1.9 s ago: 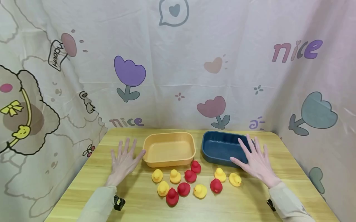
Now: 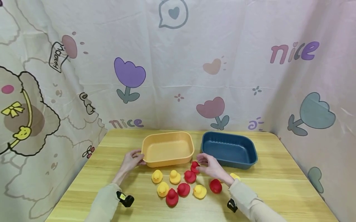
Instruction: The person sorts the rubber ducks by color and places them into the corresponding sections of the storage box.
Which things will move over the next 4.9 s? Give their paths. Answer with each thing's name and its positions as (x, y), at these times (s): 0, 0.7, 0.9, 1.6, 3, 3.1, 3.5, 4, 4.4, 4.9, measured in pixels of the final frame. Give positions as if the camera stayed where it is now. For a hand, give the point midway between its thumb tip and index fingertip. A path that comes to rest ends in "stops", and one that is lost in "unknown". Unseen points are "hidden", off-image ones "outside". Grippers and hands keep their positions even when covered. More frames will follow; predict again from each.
red rubber duck: (195, 168) (195, 167) (195, 167) (195, 167) (172, 149) (169, 148) (160, 149) (156, 154) (155, 156) (154, 156)
right hand: (193, 164) (192, 167) (192, 167) (192, 167) (166, 148) (164, 148) (155, 149) (150, 154) (150, 156) (148, 157)

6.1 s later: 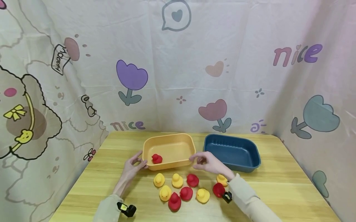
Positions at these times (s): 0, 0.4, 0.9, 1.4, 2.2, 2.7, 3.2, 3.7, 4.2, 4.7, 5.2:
red rubber duck: (219, 190) (219, 190) (219, 191) (218, 191) (218, 190) (217, 188) (214, 182) (210, 174) (201, 166) (192, 156) (185, 151)
right hand: (187, 166) (209, 181) (218, 189) (217, 194) (216, 194) (215, 192) (212, 184) (208, 176) (197, 168) (187, 157) (179, 150)

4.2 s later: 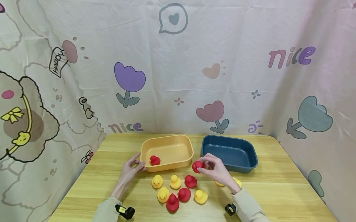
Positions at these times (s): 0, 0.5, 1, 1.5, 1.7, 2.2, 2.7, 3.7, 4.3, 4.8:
red rubber duck: (199, 166) (190, 157) (183, 152) (176, 148) (174, 146) (166, 147) (162, 149) (158, 151) stops
right hand: (194, 168) (185, 158) (177, 152) (170, 148) (168, 146) (159, 147) (156, 149) (152, 150) (165, 155) (183, 171)

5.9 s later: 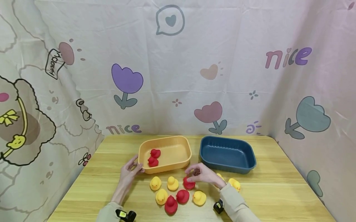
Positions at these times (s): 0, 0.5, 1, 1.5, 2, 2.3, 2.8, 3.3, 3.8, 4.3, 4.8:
red rubber duck: (189, 183) (189, 183) (189, 182) (188, 182) (187, 179) (186, 175) (183, 168) (181, 160) (178, 155) (173, 152) (169, 155)
right hand: (183, 179) (184, 183) (184, 184) (184, 183) (183, 179) (182, 175) (179, 169) (177, 161) (173, 156) (168, 153) (163, 155)

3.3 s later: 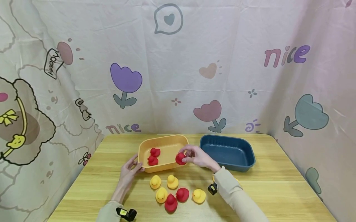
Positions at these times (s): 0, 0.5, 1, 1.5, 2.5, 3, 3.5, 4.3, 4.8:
red rubber duck: (181, 158) (177, 154) (173, 151) (168, 154) (165, 158) stops
right hand: (177, 159) (173, 155) (167, 152) (163, 154) (160, 159) (160, 160) (159, 159) (160, 158) (166, 159)

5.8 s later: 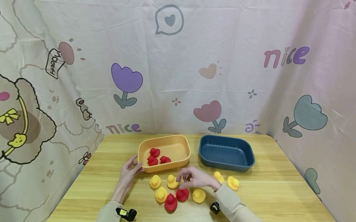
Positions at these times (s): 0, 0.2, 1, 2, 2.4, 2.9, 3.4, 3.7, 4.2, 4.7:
red rubber duck: (182, 195) (182, 195) (182, 194) (180, 192) (178, 186) (177, 179) (176, 171) (175, 166) (175, 155) (171, 148)
right hand: (175, 187) (176, 191) (177, 195) (176, 193) (175, 187) (174, 179) (173, 172) (173, 167) (172, 155) (167, 148)

